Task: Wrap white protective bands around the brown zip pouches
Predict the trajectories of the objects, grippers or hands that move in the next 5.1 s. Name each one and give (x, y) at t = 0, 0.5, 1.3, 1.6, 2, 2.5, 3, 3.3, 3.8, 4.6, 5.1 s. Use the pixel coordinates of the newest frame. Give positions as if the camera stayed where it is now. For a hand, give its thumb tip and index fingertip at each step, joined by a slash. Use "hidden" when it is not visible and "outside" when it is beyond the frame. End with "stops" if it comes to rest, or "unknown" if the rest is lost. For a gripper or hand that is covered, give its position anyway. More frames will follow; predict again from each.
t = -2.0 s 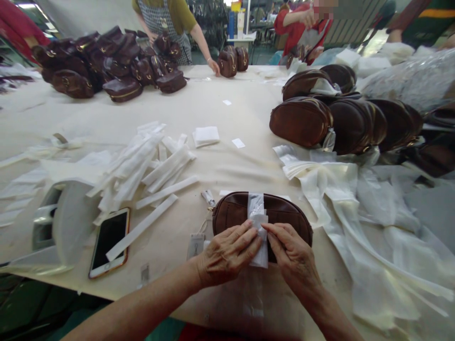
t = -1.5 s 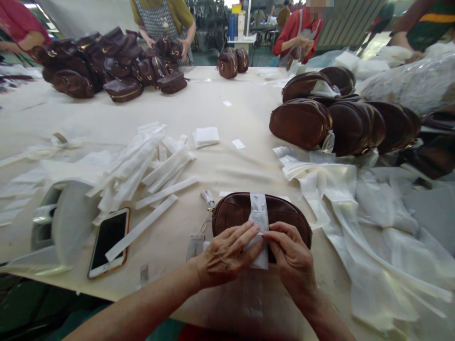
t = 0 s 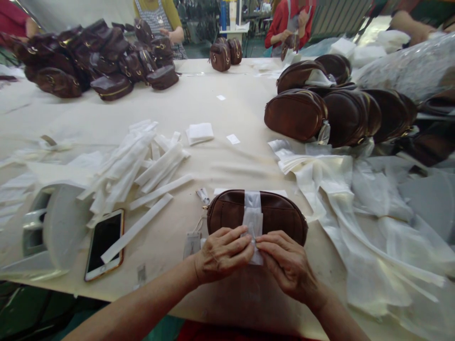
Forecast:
wide translucent white band: (253, 221) (253, 225) (252, 225) (253, 229) (253, 227) (252, 225) (253, 229) (252, 231) (252, 227) (252, 217) (252, 214)
left hand: (247, 253)/(255, 248) (248, 256)/(254, 252) (248, 259)/(256, 254) (247, 259)/(256, 255) (243, 265)/(250, 258) (252, 257)/(248, 259) (250, 258)/(256, 252) (249, 261)/(256, 256) (243, 269)/(253, 256) (245, 272)/(247, 265) (252, 252)/(259, 240)
right hand: (267, 252)/(256, 249) (266, 316)/(251, 293) (269, 302)/(249, 290) (267, 306)/(250, 297) (268, 276)/(252, 270) (268, 276)/(251, 268) (263, 321)/(246, 305) (262, 319)/(245, 304) (267, 269)/(251, 269) (255, 222)/(254, 229) (254, 219)/(256, 230)

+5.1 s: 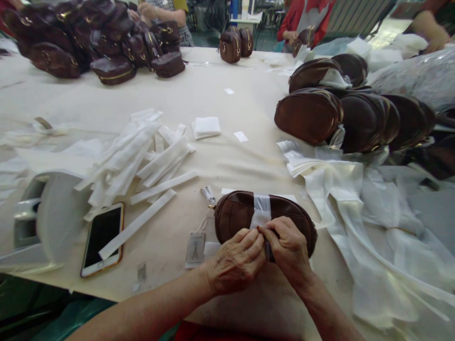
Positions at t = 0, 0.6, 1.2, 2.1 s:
right hand: (264, 223)/(265, 235) (265, 220)/(265, 227) outside outside

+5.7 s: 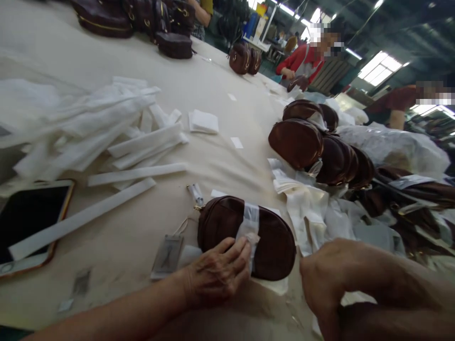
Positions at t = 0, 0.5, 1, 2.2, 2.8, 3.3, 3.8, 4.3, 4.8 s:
right hand: (338, 330)/(337, 336) (258, 233)/(269, 244) (252, 225)/(260, 230) (262, 250)/(249, 241) (261, 262)/(249, 254) (256, 287)/(240, 270) (256, 276)/(244, 268) (261, 278)/(251, 272) (259, 282)/(249, 275)

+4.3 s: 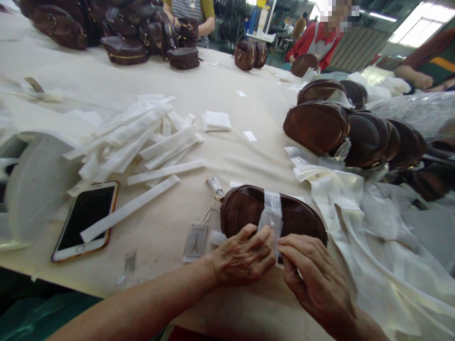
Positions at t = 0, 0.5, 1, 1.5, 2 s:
right hand: (288, 259)/(276, 251) (286, 264)/(275, 256) (286, 268)/(274, 260) (276, 269)/(265, 258) (279, 278)/(261, 269)

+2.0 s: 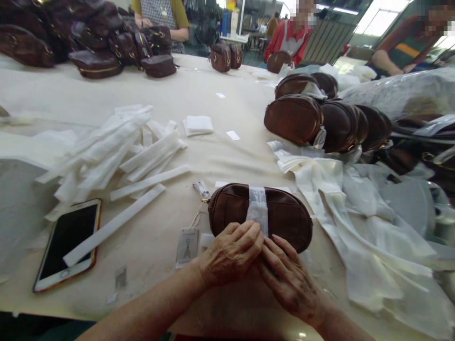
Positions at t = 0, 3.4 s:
left hand: (255, 253)/(263, 237) (251, 256)/(253, 258)
right hand: (269, 269)/(253, 263) (258, 250)/(253, 208)

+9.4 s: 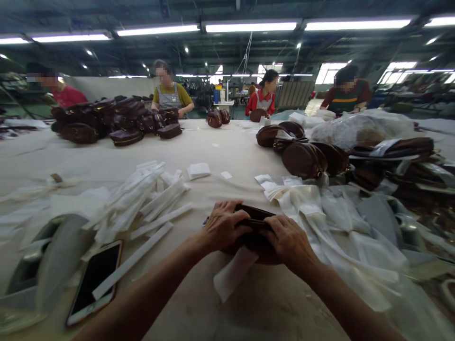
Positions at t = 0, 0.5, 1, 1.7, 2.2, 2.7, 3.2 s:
brown oval zip pouch: (250, 232) (249, 235) (244, 233) (237, 240) (237, 240) (249, 240) (250, 240)
long narrow white strip: (134, 260) (134, 260) (134, 260) (134, 260) (151, 246) (247, 220) (248, 220)
left hand: (248, 229)/(247, 220) (243, 232)/(238, 220) (239, 225)/(232, 214) (201, 220)/(202, 214) (144, 252)/(143, 257) (240, 218)/(242, 223) (251, 233)/(250, 221)
right hand: (264, 228)/(263, 226) (266, 225)/(264, 214) (250, 222)/(251, 208) (252, 232)/(251, 222) (249, 230)/(251, 222) (261, 226)/(276, 193) (261, 232)/(258, 223)

